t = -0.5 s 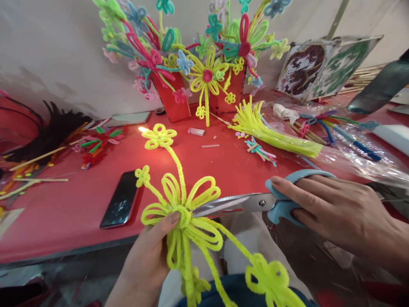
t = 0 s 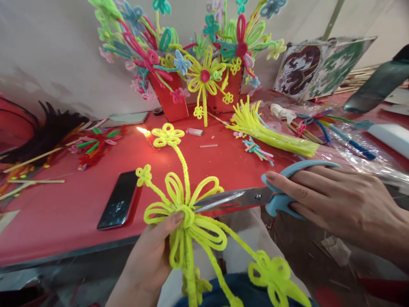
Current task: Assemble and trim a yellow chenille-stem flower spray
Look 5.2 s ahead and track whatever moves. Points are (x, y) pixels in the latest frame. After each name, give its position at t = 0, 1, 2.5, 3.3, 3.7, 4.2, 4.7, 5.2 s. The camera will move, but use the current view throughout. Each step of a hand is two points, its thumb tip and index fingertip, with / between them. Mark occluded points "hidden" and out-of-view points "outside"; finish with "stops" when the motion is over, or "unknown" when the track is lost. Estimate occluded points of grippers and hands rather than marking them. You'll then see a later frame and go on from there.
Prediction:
yellow chenille-stem flower spray: (185, 217) (193, 221) (173, 212) (176, 211) (177, 212) stops
blue-handled scissors: (258, 196) (262, 197) (247, 221) stops
left hand: (188, 213)/(189, 215) (197, 219)/(197, 219) (171, 207)/(159, 188) (174, 204)/(163, 186) (173, 206)/(164, 187) (173, 209)/(166, 191) (176, 211)/(167, 193) (174, 211)/(163, 191)
right hand: (293, 194)/(268, 180) (306, 194)/(272, 180) (272, 236)/(244, 206) (273, 233)/(243, 205) (269, 234)/(242, 207) (272, 229)/(246, 204) (272, 231)/(245, 206) (272, 230)/(246, 209)

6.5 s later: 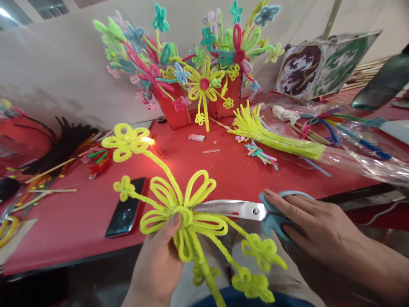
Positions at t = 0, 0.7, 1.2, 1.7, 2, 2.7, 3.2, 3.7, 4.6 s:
yellow chenille-stem flower spray: (185, 216) (190, 215) (193, 217) (192, 217) (194, 219) (196, 220) (188, 217) (178, 214) (180, 223)
blue-handled scissors: (255, 211) (256, 207) (256, 208) (259, 209) (259, 209) (262, 208) (265, 210) (255, 221) (237, 239)
left hand: (181, 212)/(184, 203) (189, 213)/(190, 205) (192, 214)/(193, 209) (193, 213)/(194, 209) (193, 216)/(197, 212) (196, 216)/(197, 211) (185, 213)/(182, 201) (175, 210)/(166, 197) (180, 221)/(167, 203)
right hand: (283, 216)/(262, 194) (282, 211)/(265, 193) (284, 212)/(267, 192) (286, 213)/(269, 193) (285, 212)/(269, 193) (292, 213)/(271, 193) (295, 219)/(269, 195) unknown

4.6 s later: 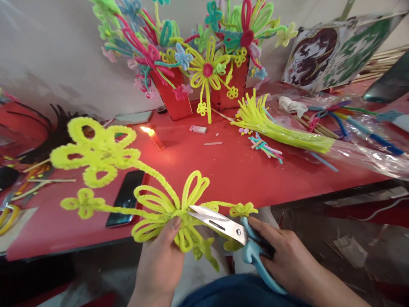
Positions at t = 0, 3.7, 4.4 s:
yellow chenille-stem flower spray: (181, 215) (189, 231) (202, 229)
blue-handled scissors: (238, 232) (247, 169) (247, 169)
left hand: (181, 213)/(168, 195) (186, 222)/(175, 200) (200, 226)/(189, 203)
right hand: (262, 248)/(242, 222) (222, 242)/(211, 234) (216, 222)/(220, 230)

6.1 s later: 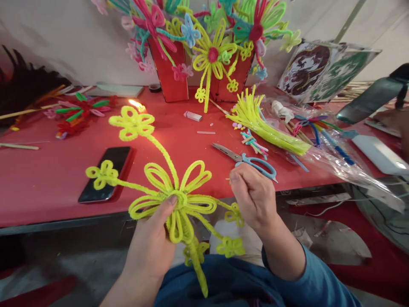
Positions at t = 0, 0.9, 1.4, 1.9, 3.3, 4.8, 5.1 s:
right hand: (235, 175)/(229, 183) (210, 192)/(205, 196) (200, 193)/(196, 200) (208, 195)/(202, 200) (204, 195)/(199, 199) (201, 208)/(203, 185) (200, 206)/(195, 207)

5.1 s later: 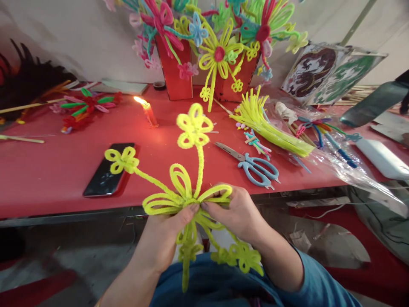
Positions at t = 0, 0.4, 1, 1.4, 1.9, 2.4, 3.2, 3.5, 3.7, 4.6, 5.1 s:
yellow chenille-stem flower spray: (190, 205) (188, 207) (203, 199) (211, 194) (209, 193) (221, 175) (197, 191) (195, 195) (197, 198) stops
left hand: (199, 205)/(197, 188) (199, 205)/(199, 191) (196, 201)/(197, 192) (192, 202)/(200, 198) (194, 203)/(196, 201) (168, 200)/(167, 197) (199, 194)/(204, 184) (193, 195)/(198, 183) (198, 200)/(204, 189) (191, 196)/(197, 187) (198, 203)/(201, 191)
right hand: (204, 203)/(199, 204) (203, 204)/(196, 207) (217, 198)/(210, 195) (215, 191)/(217, 199) (214, 188)/(220, 196) (229, 172)/(230, 178) (203, 191)/(209, 201) (220, 182)/(212, 180) (211, 190)/(205, 189) (218, 189)/(211, 182) (203, 203)/(202, 203)

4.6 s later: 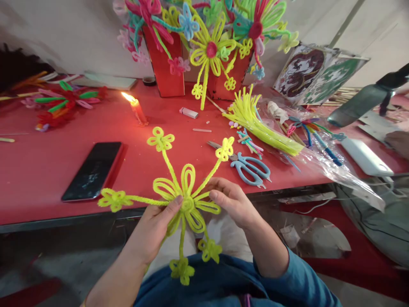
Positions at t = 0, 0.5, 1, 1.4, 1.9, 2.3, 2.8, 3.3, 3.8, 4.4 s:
yellow chenille-stem flower spray: (187, 206) (187, 203) (167, 184) (160, 171) (181, 156) (189, 152) (170, 166) (163, 170) (162, 172) (173, 182)
left hand: (182, 199)/(188, 188) (189, 206)/(192, 193) (163, 184)/(164, 181) (161, 179)/(165, 177) (184, 200)/(189, 193) unknown
right hand: (209, 191)/(203, 184) (195, 205)/(194, 205) (219, 188)/(205, 191) (178, 246)/(173, 229) (197, 208)/(188, 209) (204, 202)/(195, 200) (197, 215)/(187, 220) (194, 219)/(188, 230) (193, 220)/(186, 231) (224, 208)/(223, 214)

